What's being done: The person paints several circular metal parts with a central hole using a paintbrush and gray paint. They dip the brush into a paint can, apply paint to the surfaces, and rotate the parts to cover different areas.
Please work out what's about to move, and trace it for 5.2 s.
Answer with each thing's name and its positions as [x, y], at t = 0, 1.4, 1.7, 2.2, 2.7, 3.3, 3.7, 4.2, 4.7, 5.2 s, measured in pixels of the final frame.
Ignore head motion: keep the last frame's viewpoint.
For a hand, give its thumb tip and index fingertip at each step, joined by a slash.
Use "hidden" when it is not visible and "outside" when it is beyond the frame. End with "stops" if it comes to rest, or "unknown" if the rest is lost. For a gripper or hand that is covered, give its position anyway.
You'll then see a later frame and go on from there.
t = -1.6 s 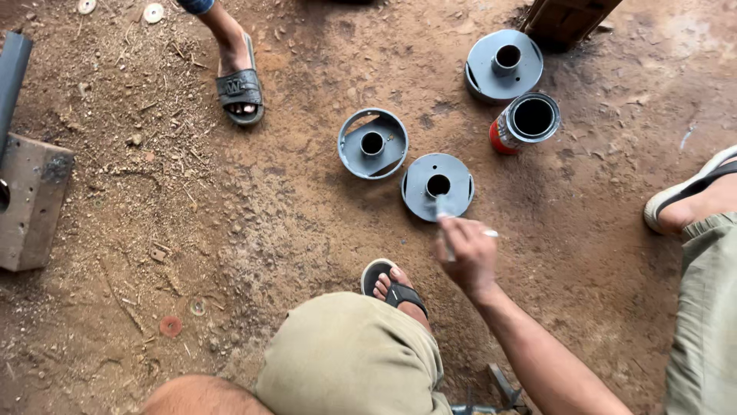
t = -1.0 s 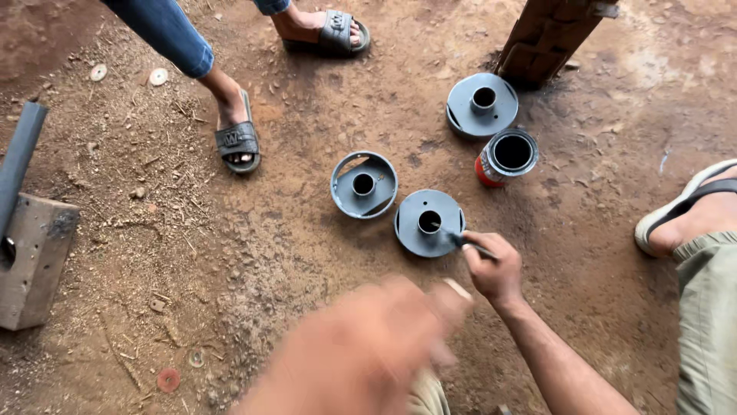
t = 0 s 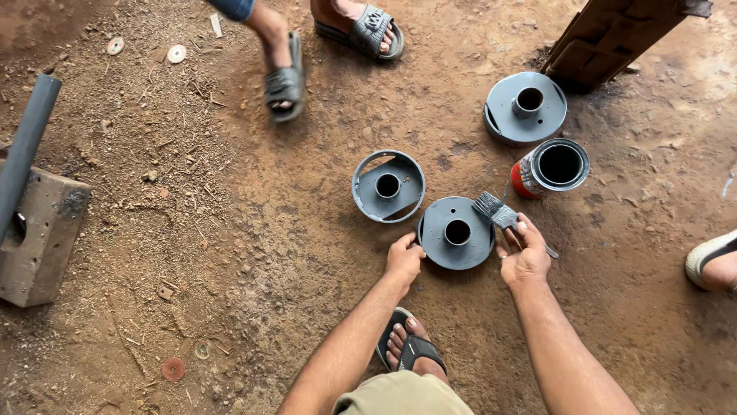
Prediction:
flat paintbrush: [514, 222] [591, 173] [559, 160] [616, 163] [621, 184] [587, 202] [564, 208] [507, 218] [475, 182] [526, 208]
gray round metal part with hub: [456, 233] [472, 246] [473, 244] [461, 245] [464, 246] [456, 238] [451, 225] [456, 217] [453, 218] [435, 211]
left hand: [422, 252]/[423, 236] [450, 246]/[433, 230] [449, 246]/[432, 232] [447, 243]/[437, 241] [448, 243]/[442, 248] [432, 249]/[422, 229] [448, 241]/[431, 222] [449, 234]/[429, 218] stops
right hand: [522, 227]/[521, 215] [588, 177]/[590, 164] [551, 171]/[549, 156] [625, 160]/[619, 150] [631, 181]/[628, 173] [605, 208]/[598, 194] [581, 214]/[573, 200] [517, 217]/[514, 204] [479, 175]/[474, 167] [523, 203]/[519, 194]

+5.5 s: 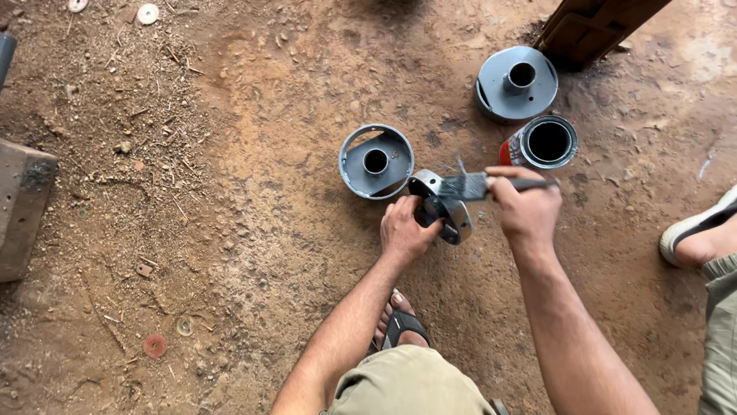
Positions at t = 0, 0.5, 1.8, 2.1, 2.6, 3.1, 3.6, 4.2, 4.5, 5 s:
flat paintbrush: [493, 186] [482, 195] [528, 235] [514, 230] [515, 213] [501, 219] [506, 220] [517, 218] [515, 232] [499, 228]
gray round metal part with hub: [440, 206] [438, 207] [439, 222] [438, 222] [440, 218] [438, 217] [434, 215] [431, 214] stops
left hand: [441, 220]/[420, 199] [440, 221]/[420, 202] [449, 227]/[420, 222] [450, 226]/[419, 223] [452, 219]/[418, 223] [449, 216]/[415, 224] [445, 214]/[411, 223] [443, 210]/[407, 221] [443, 204]/[407, 213] [443, 201]/[404, 214]
right hand: [494, 184]/[490, 175] [491, 194]/[491, 183] [534, 230]/[531, 223] [524, 223]/[519, 218] [520, 209]/[516, 204] [510, 214]/[505, 212] [511, 221]/[507, 216] [522, 219]/[518, 214] [520, 230]/[516, 226] [507, 226]/[503, 219]

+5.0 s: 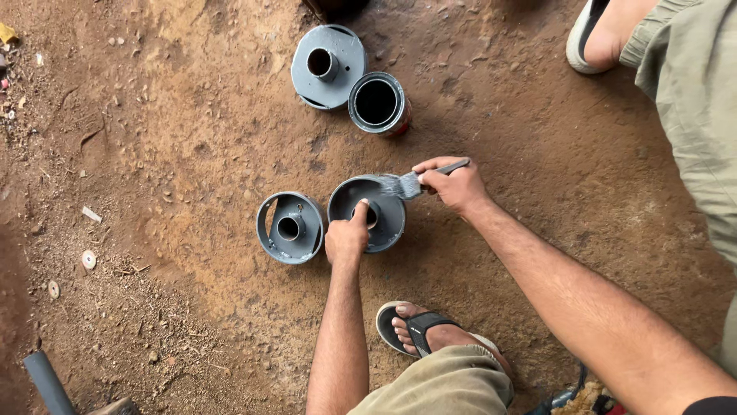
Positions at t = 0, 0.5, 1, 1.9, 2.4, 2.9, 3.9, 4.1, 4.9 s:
flat paintbrush: [423, 180] [422, 170] [439, 178] [424, 191] [421, 184] [405, 180] [438, 192] [418, 186] [420, 189]
left hand: [364, 201]/[355, 232] [370, 207]/[347, 208] [366, 228]/[359, 196] [363, 227]/[347, 199] [363, 223]/[345, 199] [362, 224]/[343, 200] [363, 220]/[338, 203] [364, 220]/[338, 203] [365, 214]/[337, 223]
right hand: [426, 173]/[419, 169] [429, 161]/[422, 159] [436, 178]/[429, 174] [433, 183]/[425, 178] [423, 174]/[414, 174] [409, 178]/[402, 171] [440, 186]/[430, 184] [421, 175]/[414, 177] [425, 185]/[418, 178]

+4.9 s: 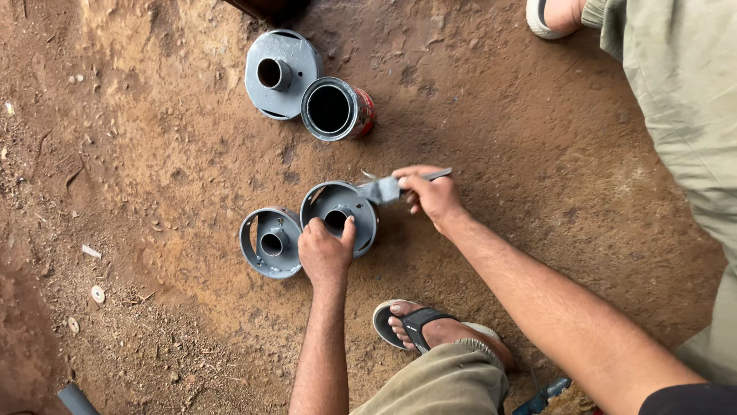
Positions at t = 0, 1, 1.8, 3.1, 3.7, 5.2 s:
flat paintbrush: [403, 186] [389, 173] [396, 182] [404, 199] [388, 168] [406, 196]
left hand: [352, 219]/[326, 233] [353, 229]/[325, 211] [353, 220]/[325, 234] [354, 223]/[325, 220] [354, 231]/[328, 211] [352, 235]/[330, 210]
right hand: [408, 181]/[400, 174] [394, 163]/[386, 160] [395, 174]/[387, 176] [413, 189]/[405, 181] [392, 157]/[386, 158] [413, 189]/[404, 182]

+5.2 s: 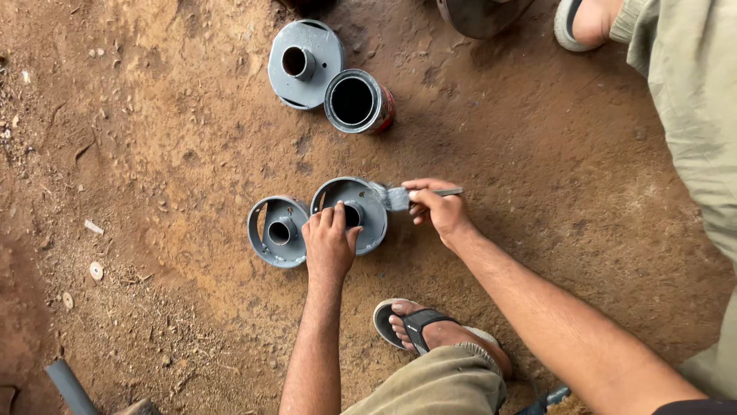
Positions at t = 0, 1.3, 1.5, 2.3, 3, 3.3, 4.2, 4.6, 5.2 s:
flat paintbrush: [415, 197] [423, 214] [438, 200] [414, 191] [436, 183] [428, 206] [445, 199] [449, 209] [463, 212]
gray round metal part with hub: [349, 216] [351, 218] [354, 220] [356, 226] [354, 220] [349, 220] [365, 234] [369, 231] [369, 241]
left hand: [357, 232]/[338, 206] [366, 227]/[339, 214] [370, 222]/[342, 226] [368, 238]/[348, 214] [369, 213]/[340, 229] [360, 236]/[337, 208] [382, 240]/[356, 224] [387, 229]/[360, 234] [387, 253]/[353, 229]
right hand: [422, 191]/[414, 183] [428, 210]/[423, 203] [436, 205]/[431, 195] [413, 192]/[408, 181] [430, 190]/[423, 182] [435, 201]/[427, 191] [443, 203]/[436, 194] [451, 208]/[445, 198] [461, 211]/[454, 204]

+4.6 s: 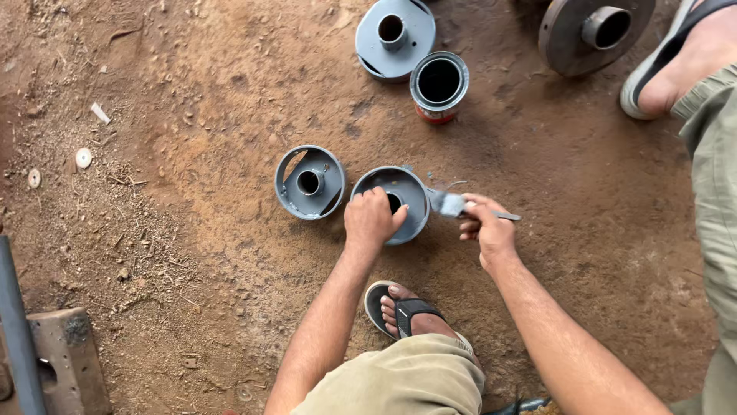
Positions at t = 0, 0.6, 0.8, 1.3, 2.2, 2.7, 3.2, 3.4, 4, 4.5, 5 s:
flat paintbrush: [469, 209] [478, 216] [477, 222] [475, 215] [500, 178] [443, 67] [447, 69] [446, 65] [530, 45] [523, 78] [484, 156]
gray round metal part with hub: [390, 204] [389, 212] [388, 214] [386, 217] [317, 269] [308, 280] stops
gray round metal part with hub: [310, 182] [310, 182] [310, 182] [310, 182] [310, 182] [310, 182] [312, 185] [313, 186] [316, 190] [360, 195] [363, 192]
left hand: [406, 208]/[379, 204] [399, 229]/[377, 196] [401, 228]/[381, 197] [399, 227]/[378, 212] [328, 274]/[309, 263] [319, 214]/[295, 204] [324, 198]/[305, 180] [321, 197]/[306, 181] [324, 196]/[307, 179] [360, 209]/[356, 185] [360, 212]/[362, 175]
right hand: [473, 208]/[468, 198] [478, 214]/[472, 207] [480, 215]/[474, 209] [480, 209]/[471, 206] [509, 174]/[499, 167] [445, 72]/[438, 56] [445, 89]/[444, 71] [443, 80]/[442, 66] [530, 40]/[527, 33] [533, 74]/[525, 67] [493, 158]/[487, 145]

